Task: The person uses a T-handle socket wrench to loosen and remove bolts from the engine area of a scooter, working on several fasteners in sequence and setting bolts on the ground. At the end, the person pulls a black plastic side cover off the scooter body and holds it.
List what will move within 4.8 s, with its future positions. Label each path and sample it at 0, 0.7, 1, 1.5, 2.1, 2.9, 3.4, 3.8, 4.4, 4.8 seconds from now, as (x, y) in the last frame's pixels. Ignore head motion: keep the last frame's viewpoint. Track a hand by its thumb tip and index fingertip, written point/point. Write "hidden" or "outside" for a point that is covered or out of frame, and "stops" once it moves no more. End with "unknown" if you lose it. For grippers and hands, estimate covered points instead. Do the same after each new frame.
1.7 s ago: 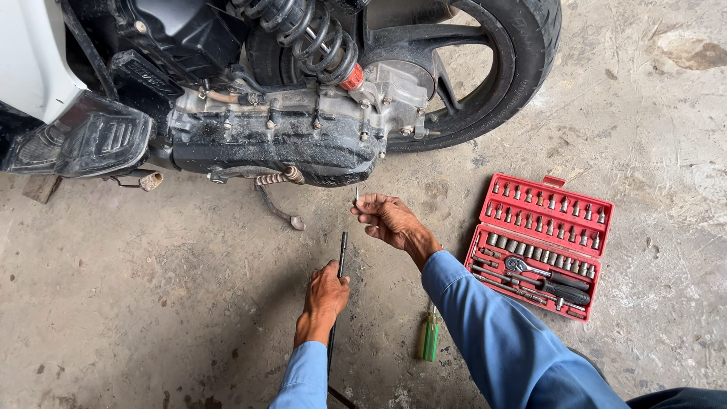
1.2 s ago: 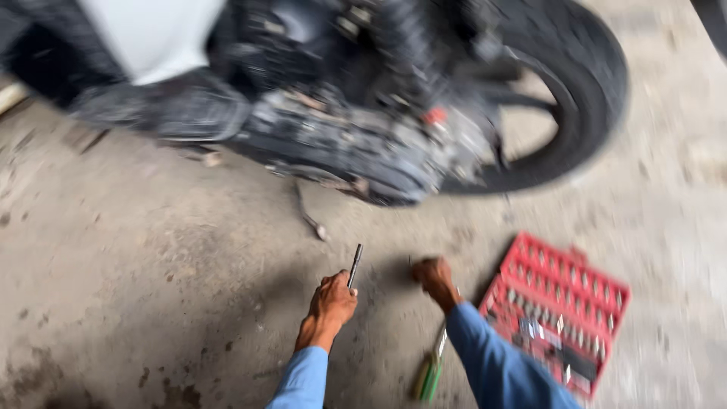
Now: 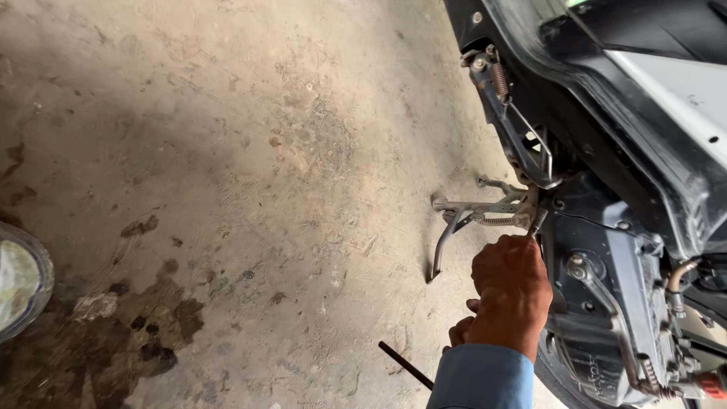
T-handle socket wrench: (491, 307) (502, 297) (489, 283) (462, 219) (437, 198) (431, 199) (426, 198) (411, 188) (385, 170) (390, 180)
left hand: (532, 278)/(519, 262) (541, 262)/(528, 255) (517, 239)/(510, 246) (457, 220)/(444, 215) (466, 155)/(451, 153) (462, 207)/(448, 185) (446, 213)/(426, 186) (457, 194)/(445, 169) (418, 178)/(396, 154) (421, 195)/(427, 172)
right hand: (471, 339)/(459, 329) (483, 350)/(470, 343) (472, 332)/(459, 326) (448, 236)/(433, 228) (434, 184)/(427, 188) (432, 183)/(424, 179) (433, 178)/(422, 177) (420, 159)/(405, 163) (407, 154)/(391, 164) (439, 158)/(428, 163)

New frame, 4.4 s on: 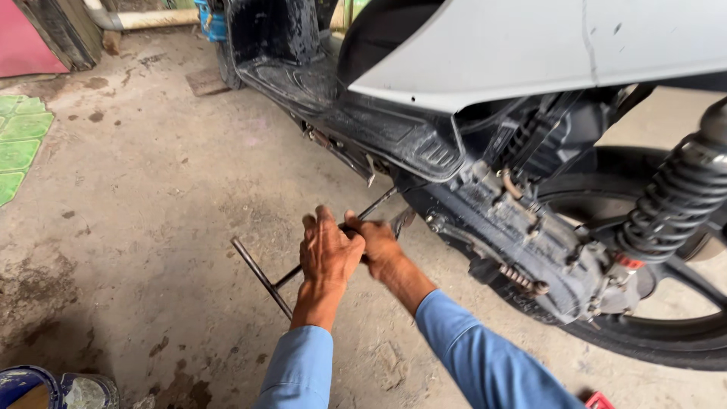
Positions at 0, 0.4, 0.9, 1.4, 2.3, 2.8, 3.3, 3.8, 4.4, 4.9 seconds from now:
left hand: (354, 230)/(330, 223) (363, 240)/(357, 222) (363, 222)/(348, 212) (357, 230)/(346, 211) (362, 216)/(351, 212) (363, 221)/(353, 212) (365, 226)/(353, 207) (369, 232)/(353, 206) (369, 235)/(351, 207) (363, 224)/(350, 201)
right hand: (351, 215)/(345, 229) (373, 205)/(368, 213) (367, 207)/(365, 211) (369, 202)/(364, 206) (369, 197)/(363, 204) (370, 198)/(366, 210) (373, 196)/(369, 207) (373, 193)/(371, 207) (367, 195)/(367, 209) (367, 196)/(364, 212)

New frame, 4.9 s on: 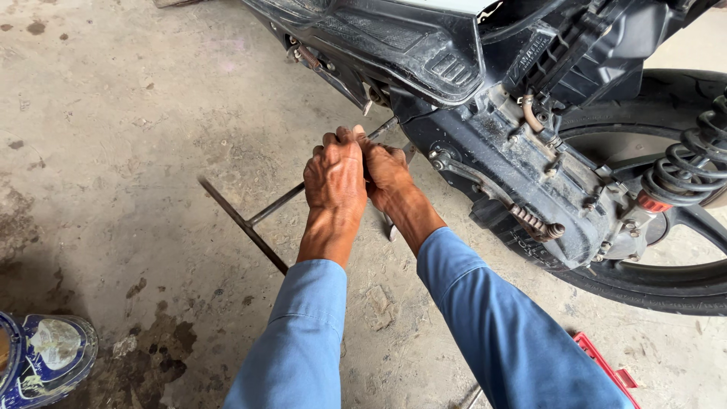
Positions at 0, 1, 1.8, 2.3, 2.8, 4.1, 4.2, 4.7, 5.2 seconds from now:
T-handle socket wrench: (324, 169) (323, 175) (343, 168) (355, 168) (353, 159) (347, 165) (348, 167) (342, 152) (338, 144)
left hand: (355, 162)/(341, 136) (364, 164)/(347, 142) (377, 153)/(371, 126) (389, 148)/(384, 142) (386, 151)/(381, 135) (384, 162)/(377, 152) (384, 158)/(371, 137) (381, 162)/(369, 142) (370, 138)/(362, 128)
right hand: (360, 131)/(356, 150) (359, 132)/(360, 149) (396, 121)/(379, 138) (406, 121)/(398, 136) (401, 128)/(399, 129) (390, 116)/(394, 136) (390, 113)/(394, 135) (388, 112)/(387, 128) (386, 106)/(375, 124)

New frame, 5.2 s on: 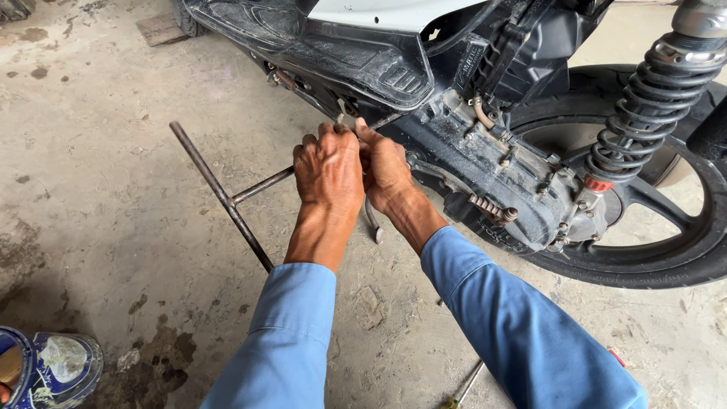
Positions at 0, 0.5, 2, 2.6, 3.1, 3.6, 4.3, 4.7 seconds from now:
T-handle socket wrench: (318, 158) (323, 164) (322, 163) (330, 179) (332, 184) (322, 174) (328, 180) (329, 181)
left hand: (347, 151)/(339, 142) (353, 166)/(337, 134) (354, 170)/(335, 133) (356, 170)/(342, 146) (361, 171)/(347, 156) (357, 163)/(350, 160) (356, 162)/(346, 155) (359, 173)/(346, 158)
right hand: (360, 121)/(351, 138) (360, 123)/(363, 144) (363, 120)/(366, 144) (361, 125)/(368, 146) (359, 132)/(361, 146) (364, 129)/(358, 140) (362, 130)/(359, 142) (365, 124)/(367, 145)

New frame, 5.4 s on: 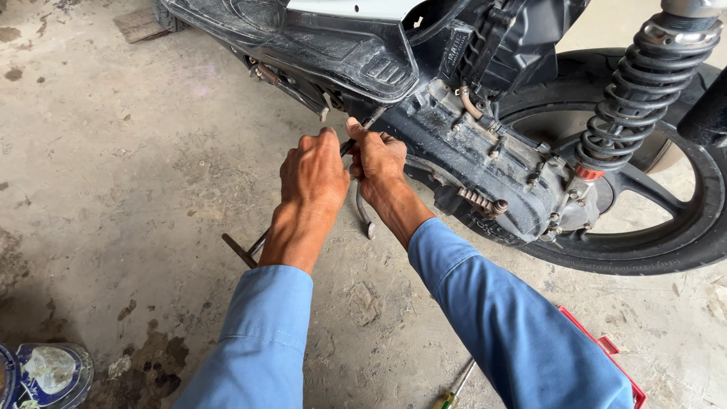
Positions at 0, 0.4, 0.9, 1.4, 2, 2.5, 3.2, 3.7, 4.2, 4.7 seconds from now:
T-handle socket wrench: (317, 180) (321, 185) (293, 251) (297, 286) (291, 294) (292, 293) (300, 291) (298, 296) (301, 309) (279, 340)
left hand: (341, 171)/(329, 146) (343, 171)/(339, 150) (302, 231)/(298, 230) (305, 266)/(303, 259) (308, 274)/(308, 268) (308, 277)/(307, 272) (313, 278)/(313, 273) (312, 282)/(314, 277) (318, 292)/(316, 291) (352, 130)/(359, 132)
right hand: (352, 120)/(359, 138) (357, 124)/(353, 137) (392, 121)/(400, 118) (388, 118)/(391, 112) (396, 120)/(392, 107) (397, 121)/(391, 109) (391, 117)/(395, 106) (393, 115)/(393, 107) (395, 122)/(391, 110) (398, 122)/(400, 113)

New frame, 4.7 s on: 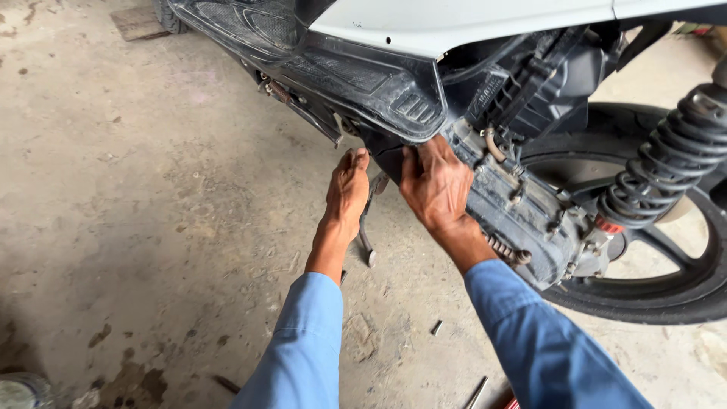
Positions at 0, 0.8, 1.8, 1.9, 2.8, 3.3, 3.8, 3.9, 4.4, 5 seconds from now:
T-handle socket wrench: (267, 369) (267, 369) (267, 369) (267, 369) (267, 369) (267, 369) (267, 369) (267, 369) (298, 340) (305, 254)
left hand: (359, 153)/(364, 155) (357, 146)/(360, 138) (367, 164)/(367, 155) (364, 159)/(365, 152) (354, 159)/(358, 168) (356, 153)/(357, 161) (335, 204)/(318, 208) (322, 267)/(300, 262) (291, 337)/(285, 336) (284, 241)/(275, 236)
right hand: (411, 152)/(413, 143) (438, 145)/(457, 129) (463, 121)/(459, 126) (461, 125)/(457, 127) (452, 137)/(451, 130) (450, 136)/(448, 130) (441, 136)/(443, 128) (439, 137)/(441, 128) (435, 140)/(439, 126) (314, 190)/(310, 204)

